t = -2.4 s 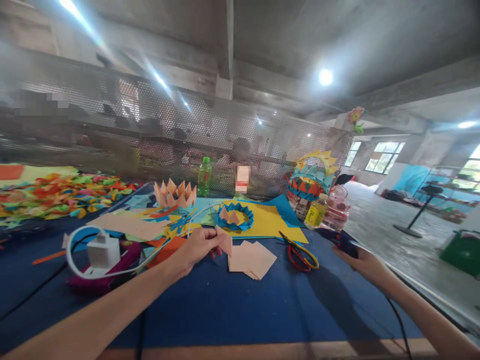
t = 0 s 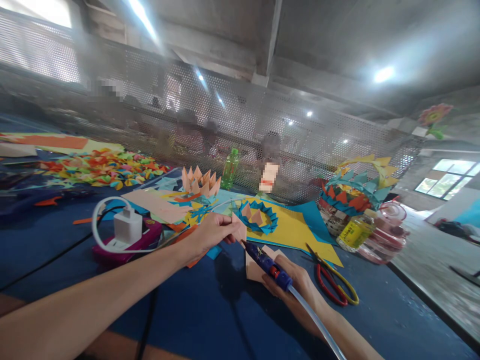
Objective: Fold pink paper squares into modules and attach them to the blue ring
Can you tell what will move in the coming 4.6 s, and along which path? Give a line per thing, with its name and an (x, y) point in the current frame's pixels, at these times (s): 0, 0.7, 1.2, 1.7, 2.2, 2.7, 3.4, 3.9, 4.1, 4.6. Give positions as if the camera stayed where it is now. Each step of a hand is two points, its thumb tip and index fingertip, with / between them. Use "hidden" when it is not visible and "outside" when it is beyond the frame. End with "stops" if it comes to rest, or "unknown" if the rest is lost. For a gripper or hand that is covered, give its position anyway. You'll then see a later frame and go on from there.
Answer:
folded pink paper module: (239, 230) (237, 224) (234, 219) (235, 216) (234, 216) (233, 212) (229, 196) (262, 302) (260, 313) (252, 338)
blue hot glue gun: (269, 266) (268, 265) (267, 265) (384, 290) (418, 314) (463, 346) stops
blue origami ring: (257, 217) (257, 217) (257, 217) (257, 217) (257, 217) (257, 217) (255, 260) (256, 321) (254, 319) (254, 311)
left hand: (242, 225)/(238, 237) (239, 219)/(235, 230) (235, 214)/(232, 224) (236, 211)/(234, 219) (236, 211)/(234, 219) (235, 204)/(231, 216) (230, 190)/(227, 201) (266, 298)/(264, 322) (260, 311)/(263, 337) (258, 337)/outside
right hand: (265, 272)/(270, 277) (266, 272)/(273, 279) (267, 273)/(275, 280) (388, 305)/(382, 290) unknown

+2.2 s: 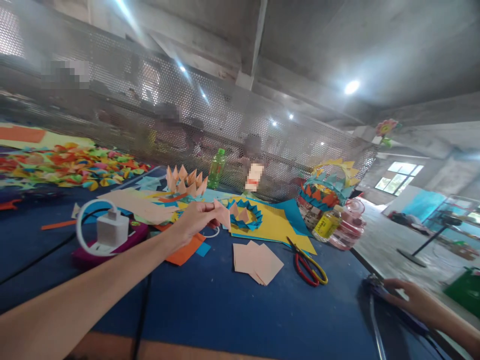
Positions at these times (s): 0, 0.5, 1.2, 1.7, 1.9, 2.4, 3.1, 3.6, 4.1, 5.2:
folded pink paper module: (223, 215) (223, 211) (221, 197) (251, 287) (250, 296) (242, 318) (244, 324) (244, 325) (244, 326) (244, 335)
blue hot glue gun: (369, 286) (396, 305) stops
blue origami ring: (244, 215) (244, 215) (244, 253) (247, 302) (245, 301) (244, 296) (250, 298) (250, 297) (249, 297) (246, 303)
left hand: (225, 210)/(223, 218) (225, 204)/(221, 215) (222, 191)/(219, 201) (254, 283)/(253, 302) (250, 294)/(252, 314) (248, 315)/(242, 338) (247, 322)/(241, 347) unknown

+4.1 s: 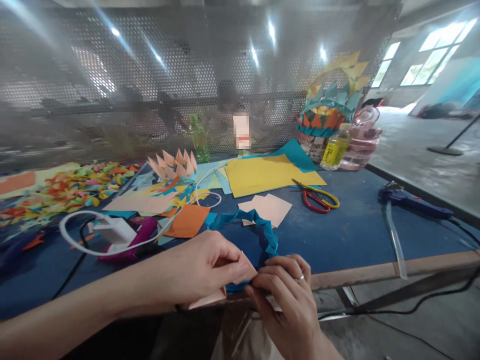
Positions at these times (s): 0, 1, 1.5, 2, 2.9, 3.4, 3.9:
blue origami ring: (241, 248) (239, 256) (233, 262) (213, 270) (176, 316) (183, 306) (191, 295)
left hand: (246, 267)/(244, 289) (257, 281)/(247, 291) (239, 261)/(247, 237) (223, 330)/(232, 303) (231, 306)/(232, 304) (233, 311)/(237, 291) unknown
right hand: (253, 279)/(256, 290) (253, 281)/(255, 263) (256, 281)/(252, 260) (246, 280)/(240, 283) (234, 300)/(239, 291) (242, 282)/(246, 288) (234, 297)/(241, 283)

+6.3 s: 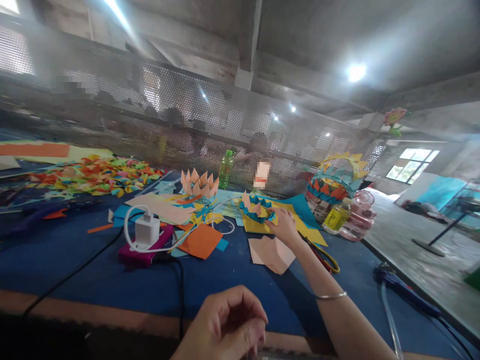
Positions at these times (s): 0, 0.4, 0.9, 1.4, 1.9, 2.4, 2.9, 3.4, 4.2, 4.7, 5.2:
pink paper square: (279, 255) (281, 256) (285, 254) (276, 234) (269, 226) (272, 231) (274, 234) (272, 233) (269, 233) stops
left hand: (273, 315)/(264, 326) (277, 245)/(272, 250) (264, 235)/(261, 238) (270, 235)/(263, 232) (260, 229)/(256, 226) (263, 239)/(265, 234) (271, 231)/(266, 228) (268, 229)/(262, 228) (266, 227)/(261, 228) (263, 226)/(260, 228) (261, 225)/(259, 226)
right hand: (268, 221)/(268, 211) (279, 239)/(282, 243) (281, 251)/(288, 247) (275, 224)/(273, 227) (273, 231)/(270, 226) (279, 222)/(277, 226) (278, 223)/(279, 226) (277, 223)/(272, 225) (275, 223)/(272, 231) stops

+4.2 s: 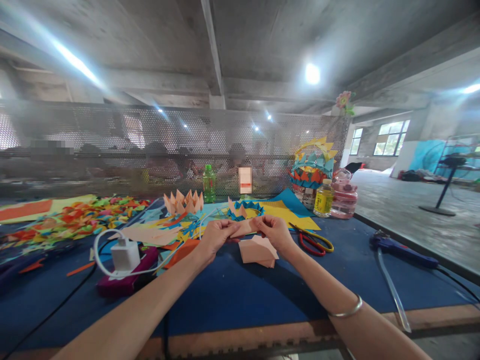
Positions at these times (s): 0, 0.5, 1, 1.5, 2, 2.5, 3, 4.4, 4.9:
pink paper square: (244, 227) (244, 227) (244, 227) (249, 224) (249, 224) (246, 226) (236, 217) (245, 233) (248, 235)
left hand: (246, 225)/(243, 227) (244, 224)/(240, 227) (243, 224)/(239, 225) (240, 224)/(241, 225) (243, 222)/(242, 225) (243, 221)/(238, 229) (226, 216)/(226, 217) (248, 229)/(244, 231) (255, 244)/(253, 233)
right hand: (253, 218)/(256, 228) (253, 220)/(256, 228) (253, 221)/(258, 229) (245, 231)/(254, 226) (246, 230)/(256, 229) (246, 230)/(258, 230) (255, 220)/(258, 217) (251, 220)/(261, 237) (247, 226)/(256, 241)

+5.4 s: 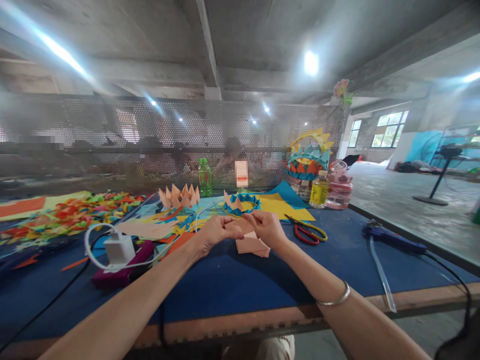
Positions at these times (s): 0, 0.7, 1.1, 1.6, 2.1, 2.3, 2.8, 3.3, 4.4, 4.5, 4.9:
pink paper square: (241, 226) (244, 221) (242, 220) (239, 219) (236, 214) (233, 213) (231, 214) (233, 214) (236, 212) (237, 212) (240, 214)
left hand: (246, 238)/(245, 227) (243, 231)/(238, 230) (238, 228)/(232, 230) (230, 225)/(228, 227) (236, 217)/(232, 217) (240, 220)/(236, 220) (238, 220)/(234, 220) (237, 221)/(236, 220) (228, 211)/(226, 212) (227, 211)/(226, 211) (237, 221)/(232, 221)
right hand: (241, 215)/(256, 230) (248, 210)/(259, 225) (248, 211)/(256, 225) (251, 213)/(251, 220) (249, 216)/(250, 218) (246, 217)/(246, 219) (244, 219)/(246, 216) (247, 218)/(249, 214) (244, 220)/(250, 229) (244, 220)/(250, 228) (247, 214)/(255, 222)

